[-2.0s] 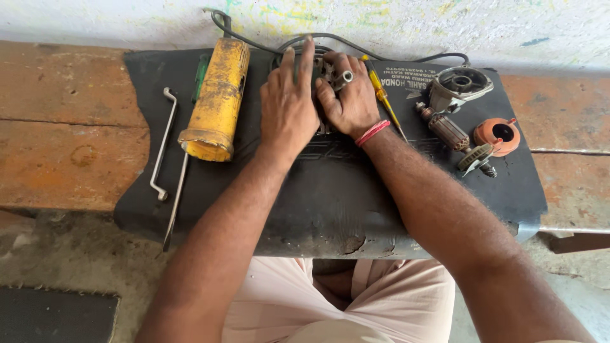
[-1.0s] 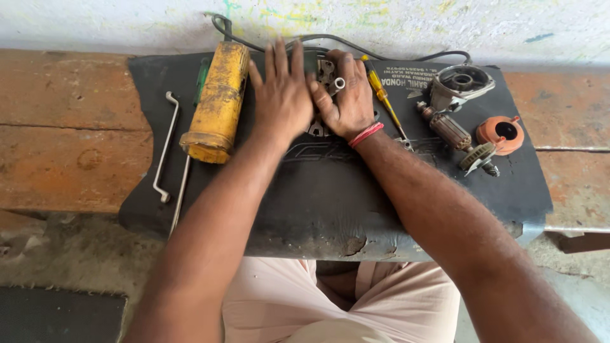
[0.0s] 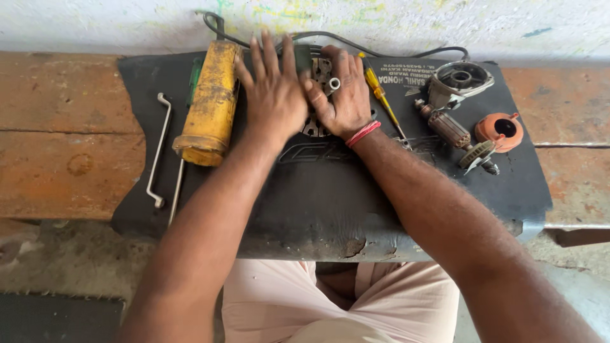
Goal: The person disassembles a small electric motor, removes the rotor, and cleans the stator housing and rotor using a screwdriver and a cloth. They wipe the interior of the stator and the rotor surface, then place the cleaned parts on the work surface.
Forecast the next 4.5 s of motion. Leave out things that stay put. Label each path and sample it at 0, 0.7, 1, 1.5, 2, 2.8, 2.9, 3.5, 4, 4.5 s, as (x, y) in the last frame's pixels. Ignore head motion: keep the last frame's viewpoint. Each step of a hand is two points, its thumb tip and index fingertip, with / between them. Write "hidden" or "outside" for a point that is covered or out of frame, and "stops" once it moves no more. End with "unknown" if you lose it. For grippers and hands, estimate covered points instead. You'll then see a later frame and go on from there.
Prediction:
dark green sandpaper piece: (298, 61) (285, 83) (295, 59) (290, 46) (295, 44) (291, 83) (298, 61) (298, 53) (296, 59) (297, 62)
left hand: (306, 71)/(283, 33) (304, 92)/(287, 52) (307, 72)/(281, 34) (300, 54)/(274, 17) (305, 50)/(278, 14) (309, 111)/(296, 69) (308, 74)/(288, 38) (306, 63)/(287, 25) (305, 71)/(286, 33) (304, 77)/(286, 37)

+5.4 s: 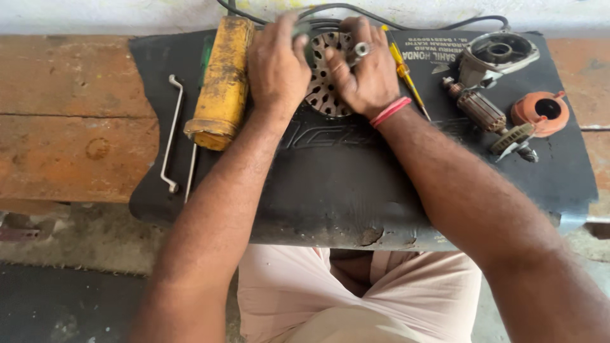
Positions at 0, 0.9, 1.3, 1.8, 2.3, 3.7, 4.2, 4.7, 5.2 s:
slotted metal stator disc with shaft: (334, 74) (338, 79) (337, 79) (340, 80) (338, 80) (327, 81) (327, 81) (334, 60) (335, 58)
dark green sandpaper piece: (299, 34) hidden hidden hidden hidden hidden hidden hidden (258, 68)
yellow screwdriver with black band: (403, 71) (406, 67) (413, 15) (432, 25) (436, 14) (435, 58) (430, 60) (462, 63) (458, 60)
left hand: (305, 33)/(300, 8) (277, 58)/(274, 51) (330, 53)/(315, 34) (331, 63)/(323, 31) (330, 49)/(318, 40) (313, 50)/(317, 28) (354, 53)/(328, 44) (344, 42)/(329, 27) (342, 41)/(336, 25)
right hand: (333, 52)/(350, 27) (402, 75)/(410, 58) (420, 31)/(422, 15) (439, 25)/(440, 17) (445, 3)/(436, 2) (389, 68)/(388, 66) (380, 73)/(381, 68) (407, 53)/(409, 50) (400, 46)/(405, 51)

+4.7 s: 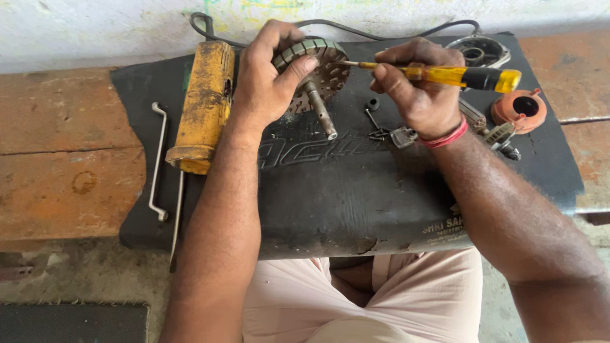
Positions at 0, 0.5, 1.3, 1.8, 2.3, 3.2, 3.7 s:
yellow screwdriver with black band: (434, 73) (428, 72) (443, 53) (404, 101) (421, 89) (438, 75) (448, 57)
left hand: (317, 59)/(301, 44) (315, 58)/(308, 42) (322, 58)/(312, 46) (325, 59)/(317, 45) (323, 60)/(311, 45) (325, 62)/(314, 52) (326, 59)/(317, 49)
right hand: (380, 65)/(382, 61) (372, 60)/(377, 64) (386, 55)/(390, 55) (366, 76)/(370, 73) (371, 75)/(380, 76) (379, 66)/(384, 69) (398, 55)/(399, 57)

